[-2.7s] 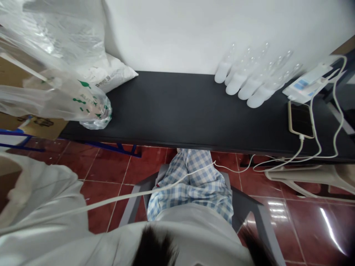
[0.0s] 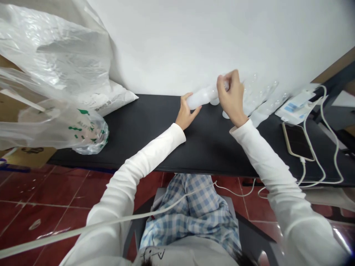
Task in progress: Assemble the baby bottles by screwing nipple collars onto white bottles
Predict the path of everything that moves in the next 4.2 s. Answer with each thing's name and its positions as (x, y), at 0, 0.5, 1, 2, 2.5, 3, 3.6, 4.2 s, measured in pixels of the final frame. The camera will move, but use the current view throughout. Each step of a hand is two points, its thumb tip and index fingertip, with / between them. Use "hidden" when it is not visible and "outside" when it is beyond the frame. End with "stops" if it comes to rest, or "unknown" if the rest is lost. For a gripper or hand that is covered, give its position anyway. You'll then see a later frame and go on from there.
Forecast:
white baby bottle body: (199, 98) (189, 109) (189, 110) (188, 112) (188, 113) (184, 112) (187, 111) (167, 93)
clear nipple collar with cap: (217, 89) (204, 110) (203, 112) (202, 114) (204, 114) (199, 112) (202, 112) (201, 115)
left hand: (203, 109)/(193, 92) (191, 109)/(184, 104) (190, 109)/(184, 107) (185, 103)/(184, 102) (191, 110)/(187, 109) (180, 98)/(180, 107) (182, 98)/(182, 106) (171, 98)/(166, 93)

